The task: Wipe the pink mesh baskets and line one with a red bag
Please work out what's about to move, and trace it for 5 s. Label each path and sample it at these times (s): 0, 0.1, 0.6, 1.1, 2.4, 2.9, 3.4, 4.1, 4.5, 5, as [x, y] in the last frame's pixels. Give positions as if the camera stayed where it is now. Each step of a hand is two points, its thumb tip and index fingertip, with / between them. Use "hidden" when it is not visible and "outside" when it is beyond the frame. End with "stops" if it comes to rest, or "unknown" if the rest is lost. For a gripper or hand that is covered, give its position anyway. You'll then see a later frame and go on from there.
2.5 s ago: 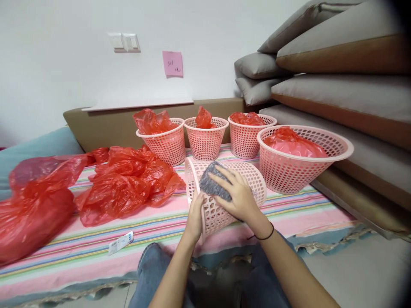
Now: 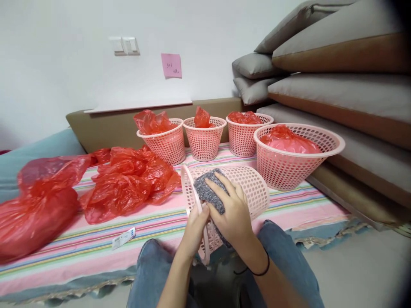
pink mesh basket: [223, 202] [223, 207] [227, 221] [222, 222] [206, 219] [208, 226] [207, 225] [200, 219] [202, 200] [204, 198]
gray scouring pad: [211, 195] [220, 195] [244, 195] [259, 201] [234, 220] [239, 233] [236, 230] [239, 201] [271, 230] [251, 228]
left hand: [210, 202]/[214, 194] [215, 216]/[213, 204] [217, 262]/[213, 240] [195, 257]/[186, 238] [225, 233]/[228, 210] [227, 256]/[233, 230] [226, 249]/[231, 224] [196, 207]/[194, 189] [189, 186]/[192, 186] [207, 156]/[208, 162]
right hand: [212, 199]/[205, 179] [222, 197]/[217, 179] [243, 203]/[241, 184] [256, 196]/[253, 179] unknown

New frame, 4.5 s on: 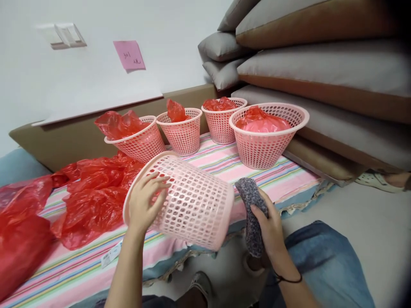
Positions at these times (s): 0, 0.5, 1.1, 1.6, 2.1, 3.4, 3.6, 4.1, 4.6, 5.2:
pink mesh basket: [183, 201] [184, 199] [178, 199] [180, 198] [181, 198] [177, 200] [174, 206] [163, 212] [182, 183] [187, 231]
gray scouring pad: [252, 214] [233, 217] [218, 222] [225, 225] [228, 227] [219, 231] [227, 238] [209, 245] [259, 224] [248, 227]
left hand: [166, 190]/[170, 189] [180, 155]/[183, 161] [194, 163]/[192, 157] [198, 164]/[196, 158] [197, 166]/[196, 158] [193, 167]/[192, 161] [184, 172]/[185, 164] [132, 160]/[136, 164] [124, 178]/[127, 197] [117, 243]/[137, 224]
right hand: [252, 202]/[252, 187] [232, 213]/[230, 197] [216, 236]/[212, 214] [221, 226]/[221, 206] [227, 221]/[227, 205] [214, 232]/[214, 213] [225, 221]/[225, 209] [204, 243]/[202, 224] [255, 219]/[262, 196] [241, 226]/[242, 208]

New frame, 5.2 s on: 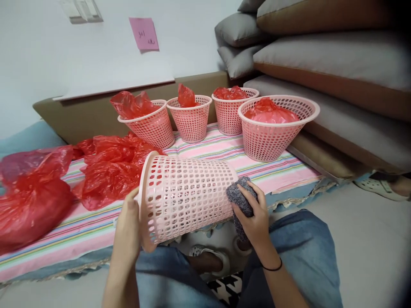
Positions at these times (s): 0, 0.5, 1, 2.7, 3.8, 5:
pink mesh basket: [187, 198] [188, 209] [191, 219] [184, 225] [199, 199] [205, 176]
gray scouring pad: [241, 202] [244, 193] [239, 185] [258, 184] [245, 176] [250, 179]
left hand: [132, 196]/[146, 189] [138, 234]/[142, 227] [136, 258]/[141, 249] [102, 219]/[114, 219] [148, 198]/[154, 209] [181, 187]/[169, 171]
right hand: [235, 202]/[238, 186] [231, 176]/[229, 167] [225, 173]/[221, 172] [246, 165]/[239, 156] [234, 169]/[231, 161] [246, 178]/[246, 164]

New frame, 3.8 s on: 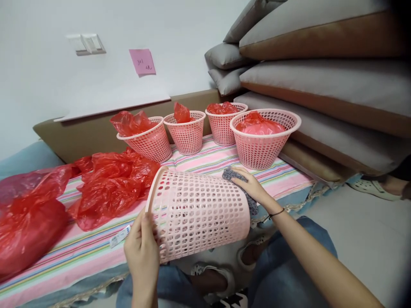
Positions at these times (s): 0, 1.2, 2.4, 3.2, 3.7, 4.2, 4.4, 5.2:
pink mesh basket: [198, 212] [203, 189] [196, 207] [197, 211] [199, 214] [206, 193] [206, 193] [195, 175]
gray scouring pad: [241, 187] [246, 189] [240, 189] [244, 197] [246, 198] [243, 180] [244, 182] [257, 184]
left hand: [149, 214]/[155, 225] [180, 201]/[169, 186] [152, 223]/[151, 218] unknown
right hand: [230, 180]/[227, 173] [242, 188]/[241, 175] [229, 177]/[225, 171] [232, 183]/[227, 177] [235, 185]/[232, 178] [239, 181]/[235, 169] [242, 185]/[237, 173] [244, 171]/[241, 167]

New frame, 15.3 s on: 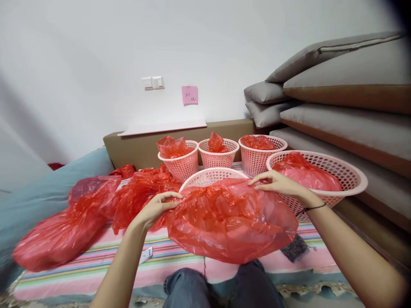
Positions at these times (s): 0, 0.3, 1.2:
red plastic bag: [230, 219] [216, 202] [217, 194]
left hand: [181, 203]/[182, 199] [173, 209]/[180, 198] [176, 181]/[184, 169]
right hand: [254, 188]/[249, 186] [263, 183]/[250, 168] [234, 170]/[229, 160]

